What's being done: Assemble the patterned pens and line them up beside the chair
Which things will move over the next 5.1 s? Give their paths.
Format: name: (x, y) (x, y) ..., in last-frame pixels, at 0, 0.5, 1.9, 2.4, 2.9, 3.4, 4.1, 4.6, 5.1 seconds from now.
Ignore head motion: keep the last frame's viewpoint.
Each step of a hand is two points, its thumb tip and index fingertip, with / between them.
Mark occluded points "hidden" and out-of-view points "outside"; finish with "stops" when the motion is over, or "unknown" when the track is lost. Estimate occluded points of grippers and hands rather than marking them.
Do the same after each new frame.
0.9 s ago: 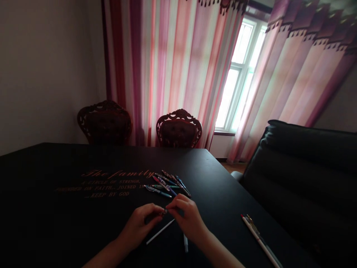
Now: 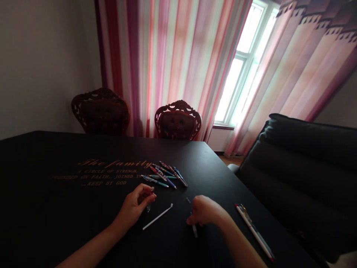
orange patterned pen: (150, 203) (150, 203) (156, 197) (158, 202) (159, 199) (150, 190) (156, 197) (158, 198) (148, 192)
white pen refill: (157, 217) (157, 217) (157, 217) (157, 217) (157, 217) (152, 213) (168, 193) (168, 194) (156, 183)
white pen grip section: (195, 230) (195, 230) (170, 198) (182, 199) (198, 200) (198, 200) (198, 200) (198, 200) (199, 180)
small pen spring: (189, 200) (191, 195) hidden hidden hidden hidden (179, 211) stops
left hand: (155, 196)/(153, 193) (156, 198)/(154, 194) (156, 201)/(158, 199) (158, 206)/(161, 206) (158, 204)/(160, 202) (152, 193)/(154, 187) (156, 199)/(162, 192) (157, 201)/(165, 194) (152, 192)/(157, 186)
right hand: (191, 224)/(200, 227) (194, 194)/(194, 192) (172, 199)/(170, 199) (167, 201)/(164, 202) (167, 199)/(162, 198) (163, 210)/(162, 211) (181, 190)/(176, 191) (175, 192)/(172, 192) (203, 181)/(201, 182)

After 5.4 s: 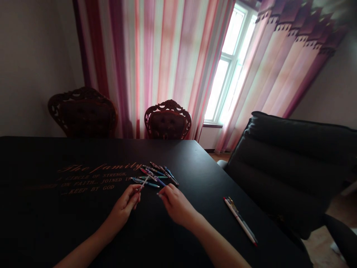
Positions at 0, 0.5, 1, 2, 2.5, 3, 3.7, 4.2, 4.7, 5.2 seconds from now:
orange patterned pen: (138, 194) (142, 194) (147, 200) (146, 199) (146, 198) (147, 198) (148, 201) (146, 203) (147, 205) (150, 209)
white pen refill: (143, 184) (150, 187) (156, 194) (155, 193) (154, 192) (155, 192) (152, 197) hidden hidden hidden
white pen grip section: (160, 195) (169, 201) (172, 181) (167, 188) (174, 185) (170, 182) (160, 191) (153, 199) (152, 202) (155, 206)
small pen spring: (168, 205) (167, 197) (165, 188) hidden hidden hidden hidden hidden hidden hidden
left hand: (140, 192)/(144, 188) (143, 197)/(149, 190) (148, 204)/(157, 194) (148, 203)/(156, 193) (147, 202)/(155, 193) (147, 202)/(155, 193) (148, 204)/(155, 197) (148, 206)/(153, 207) (148, 208)/(152, 208) (148, 213)/(154, 209)
right hand: (164, 196)/(161, 195) (169, 211)/(173, 211) (168, 183)/(171, 188) (161, 191)/(163, 192) (176, 177)/(174, 177) (176, 178)/(175, 178) (164, 190)/(164, 187) (158, 199)/(159, 196) (158, 200)/(161, 203) (158, 198)/(162, 214)

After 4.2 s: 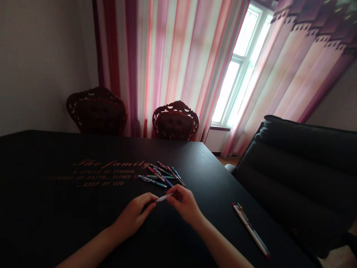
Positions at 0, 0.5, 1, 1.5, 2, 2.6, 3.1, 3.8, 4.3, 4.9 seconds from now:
orange patterned pen: (155, 201) (156, 203) (158, 207) (157, 204) (158, 208) (157, 203) (157, 204) (157, 205) (157, 205) (161, 196)
white pen grip section: (163, 198) (162, 201) (165, 205) (161, 202) (165, 207) (163, 202) (163, 203) (164, 203) (161, 204) hidden
left hand: (157, 204)/(161, 205) (157, 206)/(160, 207) (157, 211)/(162, 207) (156, 207)/(161, 205) (156, 211)/(162, 210) (156, 207)/(160, 207) (156, 208)/(160, 207) (156, 208)/(159, 208) (155, 208)/(159, 208) (151, 193)/(155, 187)
right hand: (167, 198)/(168, 196) (167, 199)/(169, 203) (166, 197)/(170, 214) (166, 201)/(169, 206) (168, 198)/(170, 206) (166, 202)/(168, 203) (164, 204)/(167, 204) (163, 206)/(166, 204) (164, 204)/(167, 208) (168, 197)/(169, 196)

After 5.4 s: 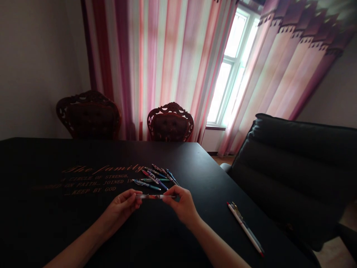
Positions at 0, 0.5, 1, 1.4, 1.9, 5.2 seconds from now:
orange patterned pen: (155, 197) (195, 172) (247, 221) stops
left hand: (139, 196)/(142, 193) (140, 191)/(147, 193) (144, 196)/(149, 196) stops
right hand: (164, 198)/(165, 197) (204, 179)/(204, 180) (259, 229)/(256, 231) (261, 230)/(258, 231) (181, 197)/(179, 193) (167, 210)/(168, 208)

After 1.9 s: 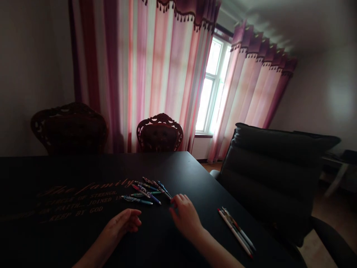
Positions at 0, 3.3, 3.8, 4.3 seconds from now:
right hand: (173, 209)/(171, 205) (159, 225)/(160, 223) (161, 219)/(162, 229) (161, 223)/(161, 227)

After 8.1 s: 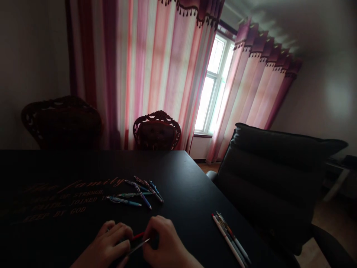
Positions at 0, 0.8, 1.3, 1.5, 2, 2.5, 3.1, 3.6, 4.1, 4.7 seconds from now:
pink patterned pen barrel: hidden (117, 244) (118, 237) (118, 238) (127, 238) (118, 236) (111, 227) (110, 228) (119, 242) (120, 239)
silver-white pen front section: (141, 245) (142, 248) (142, 249) (142, 249) (137, 239) (135, 238) (132, 254) (130, 257) (158, 207) (159, 214)
red pen refill: (138, 236) (138, 236) (138, 236) (138, 236) (138, 236) (138, 236) (138, 236) (138, 236) (132, 236) (131, 227)
left hand: (127, 252)/(131, 257) (114, 263)/(123, 250) (101, 265)/(111, 251) (102, 261)/(108, 254) (125, 242)/(123, 243) (127, 239)/(124, 241) (132, 260)/(129, 261) (131, 262)/(127, 258) (121, 245)/(120, 246) (121, 236)/(118, 240)
right hand: (150, 244)/(146, 240) (154, 256)/(153, 245) (154, 252)/(152, 247) (155, 251)/(153, 246) (148, 246)/(147, 243) (147, 245)/(146, 239) (136, 257)/(133, 246) outside/(133, 255) (164, 207)/(162, 205) (165, 214)/(162, 211)

